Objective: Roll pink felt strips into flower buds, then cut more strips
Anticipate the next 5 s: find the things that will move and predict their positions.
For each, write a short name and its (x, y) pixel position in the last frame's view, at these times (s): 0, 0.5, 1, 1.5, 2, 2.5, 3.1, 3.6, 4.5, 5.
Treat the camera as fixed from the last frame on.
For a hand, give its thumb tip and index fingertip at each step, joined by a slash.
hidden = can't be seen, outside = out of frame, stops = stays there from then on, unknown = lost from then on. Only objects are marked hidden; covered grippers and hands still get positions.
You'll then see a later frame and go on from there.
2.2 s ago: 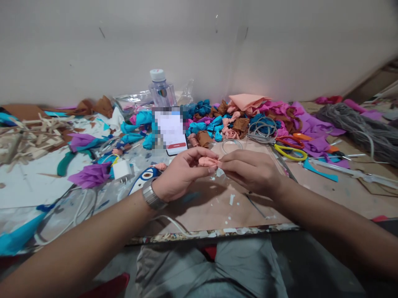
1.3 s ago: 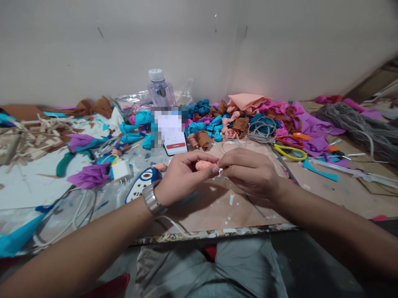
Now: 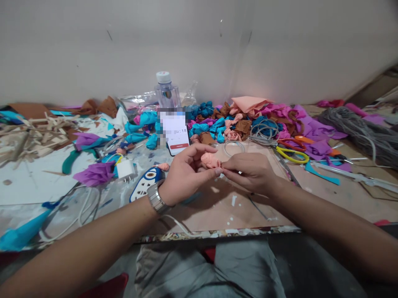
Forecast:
peach-pink flower bud: (210, 161) (214, 162) (222, 169) (226, 166) (228, 160) (226, 158) (215, 146) (207, 142) (201, 138) (206, 140)
thin roll of clear tape: (234, 150) (234, 150) (234, 150) (234, 150) (234, 150) (234, 150) (234, 149) (225, 151) (218, 157) (221, 145)
left hand: (225, 172)/(216, 153) (224, 173)/(217, 150) (228, 182)/(222, 151) (226, 179)/(222, 153) (228, 172)/(222, 159) (225, 169)/(222, 172) (218, 158)/(216, 163) (213, 152)/(213, 153) (210, 153)/(209, 154) (213, 152)/(214, 154)
right hand: (223, 172)/(219, 172) (220, 171)/(224, 176) (217, 182)/(215, 169) (219, 173)/(220, 167) (220, 166)/(224, 163) (225, 165)/(219, 155) (234, 153)/(232, 149) (228, 153)/(228, 155) (217, 181)/(217, 138) (228, 157)/(225, 130)

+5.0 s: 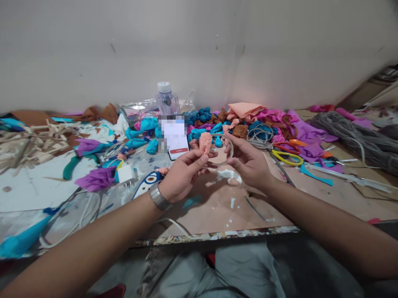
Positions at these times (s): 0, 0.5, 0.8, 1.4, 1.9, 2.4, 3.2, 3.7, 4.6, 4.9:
peach-pink flower bud: (205, 144) (214, 151) (215, 152) (218, 154) (215, 152) (212, 148) (213, 151) (216, 153) (216, 153) (219, 156)
thin roll of clear tape: (219, 149) (222, 157) (215, 169) (215, 176) (214, 173) (214, 168) (220, 165) (224, 177) (216, 172) (214, 170)
left hand: (211, 156)/(213, 157) (217, 163)/(217, 165) (218, 164)/(218, 164) (218, 168)/(217, 169) (216, 165)/(217, 166) (216, 162)/(214, 164) (214, 165)/(212, 161) (217, 166)/(215, 168) (217, 165)/(220, 168) (220, 168)/(217, 170)
right hand: (226, 161)/(223, 134) (229, 147)/(225, 143) (220, 161)/(223, 162) (218, 172)/(227, 169) (219, 170)/(230, 167) (221, 162)/(224, 159) (227, 156)/(232, 153) (224, 164)/(227, 162) (227, 166)/(222, 167) (219, 165)/(221, 166)

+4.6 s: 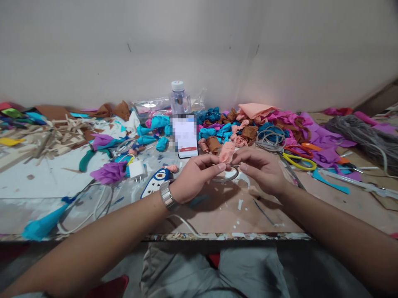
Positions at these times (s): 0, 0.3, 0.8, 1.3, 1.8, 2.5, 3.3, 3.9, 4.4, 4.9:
peach-pink flower bud: (227, 153) (230, 156) (235, 165) (233, 163) (221, 147) (235, 164) (236, 165) (239, 166) (233, 160) (225, 149)
thin roll of clear tape: (227, 172) (224, 169) (226, 175) (225, 172) (219, 163) (219, 165) (211, 158) (217, 161) stops
left hand: (228, 165)/(229, 168) (230, 168)/(226, 170) (234, 175)/(233, 176) (231, 174)/(228, 178) (221, 162)/(220, 165) (231, 174)/(228, 179) (225, 169)/(225, 171) (232, 170)/(229, 181) (228, 166)/(225, 177) (226, 158)/(227, 165)
right hand: (238, 167)/(233, 167) (229, 165)/(230, 166) (231, 167)/(229, 172) (229, 170)/(228, 170) (240, 158)/(241, 153) (230, 173)/(234, 138) (230, 173)/(232, 141) (232, 176)/(233, 142) (243, 157)/(246, 139) (229, 165)/(227, 163)

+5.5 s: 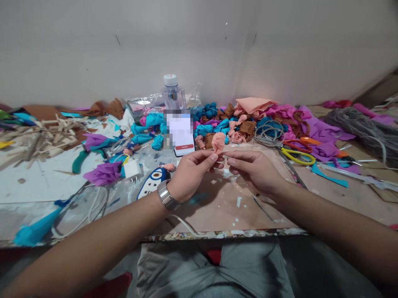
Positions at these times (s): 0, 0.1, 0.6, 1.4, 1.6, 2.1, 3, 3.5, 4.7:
peach-pink flower bud: (218, 143) (214, 140) (214, 140) (214, 139) (216, 139) (229, 151) (224, 148) (227, 152) (227, 155)
left hand: (221, 154)/(221, 156) (220, 152)/(219, 154) (220, 152)/(219, 153) (219, 150)/(219, 153) (221, 153)/(221, 155) (227, 164)/(227, 166) (224, 157)/(225, 163) (226, 162)/(227, 166) (220, 166)/(224, 170)
right hand: (226, 162)/(223, 155) (228, 162)/(222, 150) (228, 165)/(219, 146) (230, 159)/(220, 144) (231, 153)/(227, 152) (227, 156)/(229, 154) (225, 164)/(229, 165) (223, 165)/(225, 167) (221, 164)/(229, 168)

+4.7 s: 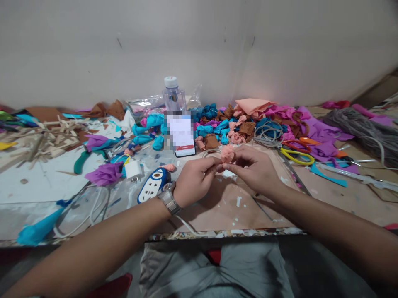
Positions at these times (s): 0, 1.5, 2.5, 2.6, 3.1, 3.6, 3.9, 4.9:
peach-pink flower bud: (227, 155) (217, 166) (215, 166) (214, 165) (220, 167) (227, 166) (226, 166) (223, 169)
left hand: (219, 166)/(224, 170) (229, 173)/(229, 164) (223, 166)/(224, 164) (223, 165)/(223, 161) (223, 170)/(230, 162) (223, 170)/(226, 168) (222, 170)/(225, 171) (223, 172)/(225, 173)
right hand: (221, 164)/(228, 168) (222, 171)/(224, 169) (225, 168)/(226, 165) (224, 168)/(227, 157) (224, 169)/(225, 168) (223, 174)/(223, 162) (223, 172)/(224, 165) (225, 168)/(228, 166)

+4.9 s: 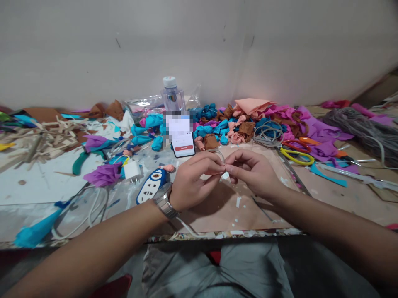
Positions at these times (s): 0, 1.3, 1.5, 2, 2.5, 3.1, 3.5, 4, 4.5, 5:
peach-pink flower bud: (222, 170) (218, 172) (216, 171) (213, 163) (216, 164) (217, 165) (219, 158) (222, 165) (222, 166) (221, 168)
left hand: (223, 173)/(225, 174) (220, 172)/(223, 172) (221, 171)/(225, 171) (225, 170)/(220, 157) (226, 170)/(224, 157) (225, 173)/(229, 153) (224, 164)/(220, 156) (224, 168)/(225, 163) (226, 169)/(226, 163) (225, 170)/(227, 166)
right hand: (224, 169)/(227, 167) (226, 169)/(221, 171) (224, 168)/(223, 173) (221, 172)/(219, 173) (222, 169)/(222, 178) (222, 175)/(225, 183) (222, 168)/(224, 178) (225, 164)/(226, 164) (223, 167)/(225, 167) (223, 169)/(225, 168)

